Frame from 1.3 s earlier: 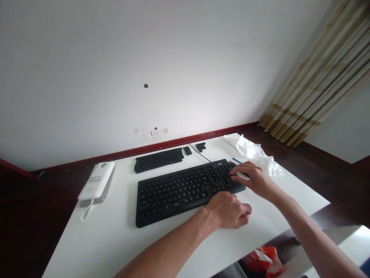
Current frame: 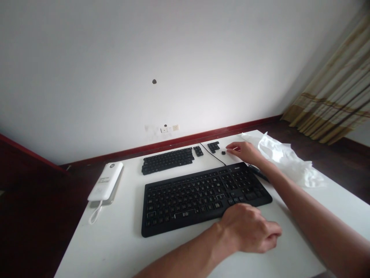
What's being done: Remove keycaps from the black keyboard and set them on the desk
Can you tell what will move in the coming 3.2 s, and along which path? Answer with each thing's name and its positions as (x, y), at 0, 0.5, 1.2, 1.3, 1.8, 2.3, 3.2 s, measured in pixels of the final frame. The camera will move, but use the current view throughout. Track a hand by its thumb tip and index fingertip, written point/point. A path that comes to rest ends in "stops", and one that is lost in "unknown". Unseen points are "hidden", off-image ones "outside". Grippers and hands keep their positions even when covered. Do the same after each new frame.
right hand: (228, 150)/(227, 150) (224, 153)/(224, 154) (221, 152)/(221, 153) (221, 152)/(220, 153) (220, 152)/(220, 153) (220, 150)/(220, 152) (250, 176)/(248, 175)

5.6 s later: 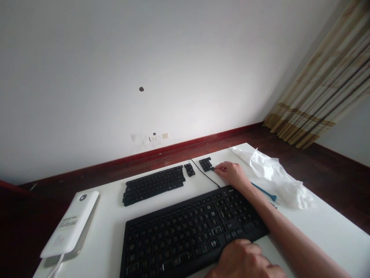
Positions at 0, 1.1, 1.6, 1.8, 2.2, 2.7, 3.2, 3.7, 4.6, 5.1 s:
black utility knife: hidden (258, 197) (266, 167) (282, 177) (278, 181) (270, 181) (262, 181) (270, 186) (250, 187) (275, 188)
right hand: (216, 170)/(215, 170) (255, 186)/(253, 182) (264, 176)/(263, 172) (269, 175)/(269, 177) (264, 178)/(263, 181) (259, 181)/(255, 184) (254, 187)/(248, 188) (262, 193)/(253, 193) (249, 195)/(246, 195) (265, 193)/(257, 192)

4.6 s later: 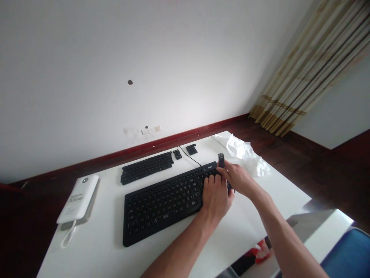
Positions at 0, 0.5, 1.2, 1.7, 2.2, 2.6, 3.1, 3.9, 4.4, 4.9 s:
black utility knife: (221, 162) (238, 161) (259, 165) (252, 171) (244, 166) (241, 164) (235, 162) (242, 165) (234, 166) (242, 171)
left hand: (233, 190)/(225, 178) (233, 190)/(225, 173) (232, 190)/(225, 180) (232, 190)/(224, 181) (233, 189)/(225, 182) (231, 188)/(225, 183) (230, 193)/(230, 188) (231, 194)/(226, 181) (230, 192)/(232, 190) (232, 193)/(232, 184)
right hand: (220, 167)/(219, 168) (231, 165)/(227, 166) (246, 166)/(242, 165) (241, 171)/(237, 170) (236, 170)/(232, 171) (233, 168)/(230, 170) (228, 169)/(226, 171) (234, 169)/(230, 171) (229, 173)/(226, 175) (236, 178)/(231, 179)

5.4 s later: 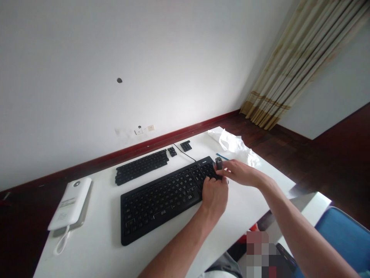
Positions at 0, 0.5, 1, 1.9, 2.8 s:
black utility knife: (219, 164) (230, 161) (241, 155) (227, 162) hidden
left hand: (223, 184)/(223, 180) (226, 185)/(225, 176) (226, 185)/(225, 172) (224, 182)/(216, 173) (250, 214)/(244, 214)
right hand: (216, 170)/(218, 173) (225, 168)/(221, 170) (234, 161)/(230, 164) (230, 166)/(230, 163) (206, 167)/(208, 163)

